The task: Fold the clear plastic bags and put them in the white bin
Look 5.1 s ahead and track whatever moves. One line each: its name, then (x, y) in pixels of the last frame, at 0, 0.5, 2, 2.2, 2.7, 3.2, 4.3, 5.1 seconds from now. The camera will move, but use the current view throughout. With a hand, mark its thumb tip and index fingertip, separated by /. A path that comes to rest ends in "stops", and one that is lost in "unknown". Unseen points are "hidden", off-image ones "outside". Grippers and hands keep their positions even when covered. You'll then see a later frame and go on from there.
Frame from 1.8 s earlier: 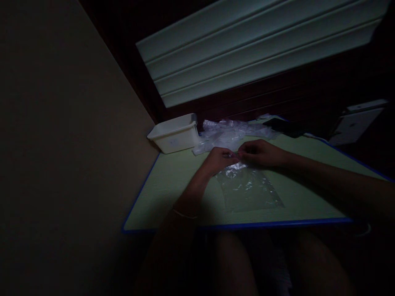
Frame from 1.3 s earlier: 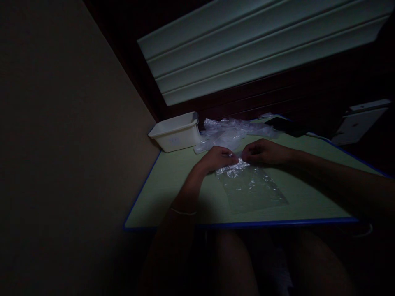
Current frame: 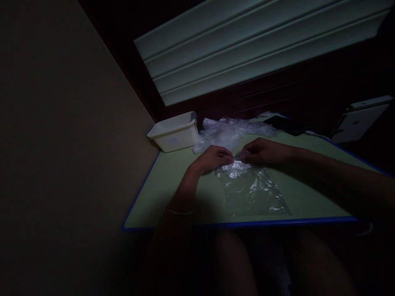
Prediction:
clear plastic bag: (251, 188) (237, 175) (234, 171) (233, 169) (232, 170) (230, 172) (231, 177) (229, 181)
left hand: (234, 162)/(233, 159) (227, 154)/(224, 155) (225, 163)/(225, 160) (225, 161)/(224, 158) (230, 158)/(223, 146) (241, 171)/(229, 141) (231, 172)/(228, 163) (228, 196)/(223, 182)
right hand: (241, 161)/(245, 163) (238, 152)/(250, 154) (246, 162)/(252, 165) (247, 164)/(252, 164) (244, 164)/(249, 166) (243, 163)/(245, 164) (242, 167)/(237, 160) (252, 178)/(240, 170)

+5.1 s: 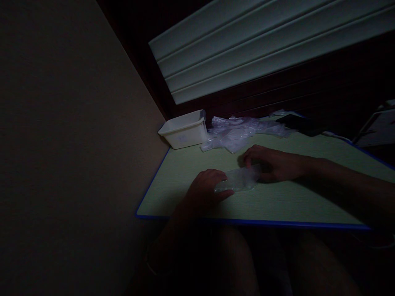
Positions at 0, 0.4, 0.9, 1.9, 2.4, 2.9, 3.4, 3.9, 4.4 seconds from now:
left hand: (233, 194)/(229, 180) (235, 195)/(231, 184) (253, 209)/(249, 184) (254, 164)/(249, 160) (250, 160)/(245, 163) (252, 157)/(248, 161) stops
right hand: (259, 178)/(247, 170) (257, 171)/(253, 165) (255, 164)/(252, 163) (255, 165)/(256, 164) (253, 151)/(256, 147) (252, 152)/(255, 147) (250, 151)/(253, 152) (251, 143)/(251, 145) (249, 147)/(252, 152)

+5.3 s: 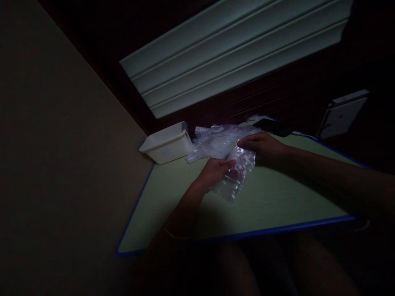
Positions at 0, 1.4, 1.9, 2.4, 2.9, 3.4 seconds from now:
clear plastic bag: (235, 173) (242, 182) (237, 170) (240, 176) stops
left hand: (238, 161)/(238, 169) (238, 170)/(239, 174) (229, 157)/(229, 160) (227, 155)/(226, 158) (227, 155)/(225, 157) (221, 149)/(221, 150)

